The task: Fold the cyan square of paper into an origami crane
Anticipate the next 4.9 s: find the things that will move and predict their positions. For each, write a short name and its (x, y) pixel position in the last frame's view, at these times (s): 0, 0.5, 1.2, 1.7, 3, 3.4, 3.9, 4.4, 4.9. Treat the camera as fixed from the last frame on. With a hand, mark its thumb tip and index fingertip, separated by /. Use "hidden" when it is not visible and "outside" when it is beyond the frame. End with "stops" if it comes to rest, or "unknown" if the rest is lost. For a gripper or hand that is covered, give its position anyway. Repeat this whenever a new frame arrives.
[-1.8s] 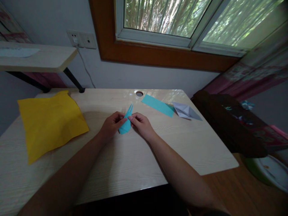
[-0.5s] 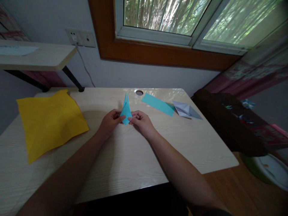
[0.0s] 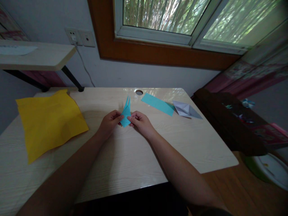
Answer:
folded cyan origami paper: (126, 115) (121, 122) (122, 118) (123, 117) (124, 114) (129, 109) (124, 122) (125, 123) (127, 123)
left hand: (126, 116)/(123, 118) (125, 115)/(123, 116) (121, 112)/(118, 114) (121, 112)/(119, 111) (120, 110)/(121, 111) (123, 114)/(121, 111) (127, 116)/(124, 120) (125, 116)/(123, 122) (126, 117)/(125, 121)
right hand: (128, 118)/(131, 119) (124, 124)/(128, 125) (124, 123)/(128, 125) (126, 120)/(130, 124) (124, 121)/(127, 121) (136, 111)/(138, 108) (130, 115)/(134, 113) (128, 116)/(130, 122) (129, 116)/(132, 122)

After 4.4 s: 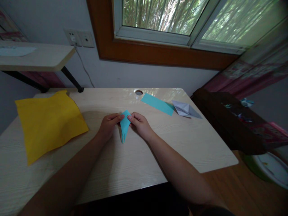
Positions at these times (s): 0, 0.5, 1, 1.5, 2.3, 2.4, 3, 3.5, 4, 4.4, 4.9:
folded cyan origami paper: (125, 123) (127, 123) (128, 124) (128, 122) (128, 125) (128, 125) (130, 122) (130, 119) (132, 117) (132, 117) (129, 121)
left hand: (125, 116)/(123, 123) (126, 117)/(125, 121) (127, 118)/(126, 123) (128, 118)/(127, 122) (126, 119)/(125, 124) (126, 118)/(125, 123) (130, 120)/(129, 119) (133, 127)/(130, 120) (132, 126)/(129, 119) (130, 128)/(130, 118) (128, 124)/(125, 107)
right hand: (128, 116)/(130, 122) (129, 117)/(132, 122) (129, 115)/(131, 121) (129, 115)/(132, 122) (129, 117)/(132, 123) (129, 116)/(132, 122) (131, 113)/(132, 120) (133, 110)/(135, 118) (137, 108)/(137, 116) (137, 109)/(137, 117) (132, 112)/(134, 119)

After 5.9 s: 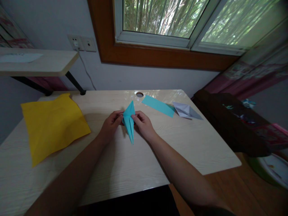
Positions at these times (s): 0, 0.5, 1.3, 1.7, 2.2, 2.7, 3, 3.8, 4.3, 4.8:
left hand: (123, 117)/(124, 113) (128, 126)/(130, 121) (126, 122)/(128, 121) (126, 121)/(126, 120) (126, 120)/(124, 120) (126, 120)/(124, 120) (125, 119)/(122, 118) (125, 118)/(121, 118) (125, 117)/(121, 116) (124, 118)/(119, 112)
right hand: (132, 116)/(131, 117) (135, 114)/(133, 114) (130, 118)/(131, 117) (130, 118)/(133, 120) (129, 120)/(133, 122) (127, 122)/(128, 123) (127, 121)/(129, 123) (130, 119)/(133, 121) (130, 119)/(133, 120) (129, 122)/(126, 118)

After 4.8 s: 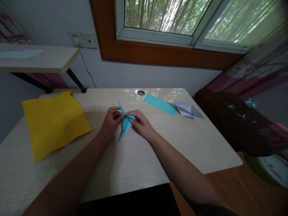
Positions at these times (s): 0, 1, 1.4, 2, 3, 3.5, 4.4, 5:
left hand: (126, 116)/(120, 110) (128, 117)/(124, 114) (127, 117)/(123, 113) (127, 116)/(126, 117) (127, 118)/(124, 122) (128, 119)/(125, 124) (128, 119)/(123, 122) (122, 114)/(121, 116)
right hand: (130, 120)/(127, 116) (135, 119)/(131, 122) (129, 119)/(132, 113) (129, 121)/(132, 116) (132, 117)/(131, 120) (131, 118)/(132, 121) (127, 123)/(131, 125) (128, 123)/(130, 124)

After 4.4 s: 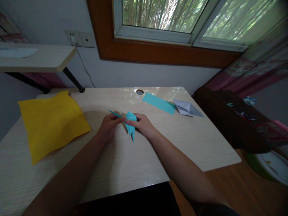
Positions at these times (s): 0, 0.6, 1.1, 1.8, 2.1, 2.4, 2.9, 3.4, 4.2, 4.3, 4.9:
folded cyan origami paper: (130, 122) (130, 123) (130, 122) (131, 121) (131, 122) (132, 120) (131, 116) (131, 116) (133, 115) (131, 117) (131, 118)
left hand: (127, 118)/(122, 121) (121, 113)/(120, 115) (113, 109)/(114, 110) (119, 110)/(117, 111) (118, 110)/(116, 107) (118, 111)/(115, 109) (118, 113)/(118, 110) (118, 113)/(117, 111) (119, 113)/(118, 107) (124, 116)/(124, 113) (122, 113)/(123, 113)
right hand: (126, 122)/(130, 124) (126, 123)/(129, 123) (127, 123)/(130, 123) (128, 120)/(133, 123) (128, 120)/(134, 124) (130, 119)/(134, 124) (136, 117)/(133, 114) (137, 116)/(132, 115) (131, 117)/(135, 121) (129, 118)/(134, 122) (128, 119)/(133, 123)

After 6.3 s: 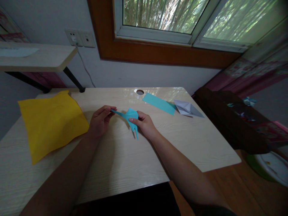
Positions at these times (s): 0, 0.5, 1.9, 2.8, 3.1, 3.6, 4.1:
folded cyan origami paper: (131, 118) (132, 117) (128, 119) (125, 117) (121, 116) (125, 118) (126, 118)
left hand: (111, 108)/(112, 109) (113, 108)/(111, 107) (124, 114)/(114, 102) (124, 115)/(123, 113) (120, 112)/(119, 110) (125, 116)/(123, 114) (125, 115)/(120, 115)
right hand: (129, 120)/(132, 122) (130, 118)/(135, 122) (129, 117)/(129, 123) (133, 113)/(132, 119) (129, 119)/(130, 112) (129, 120)/(125, 121) (129, 118)/(127, 118)

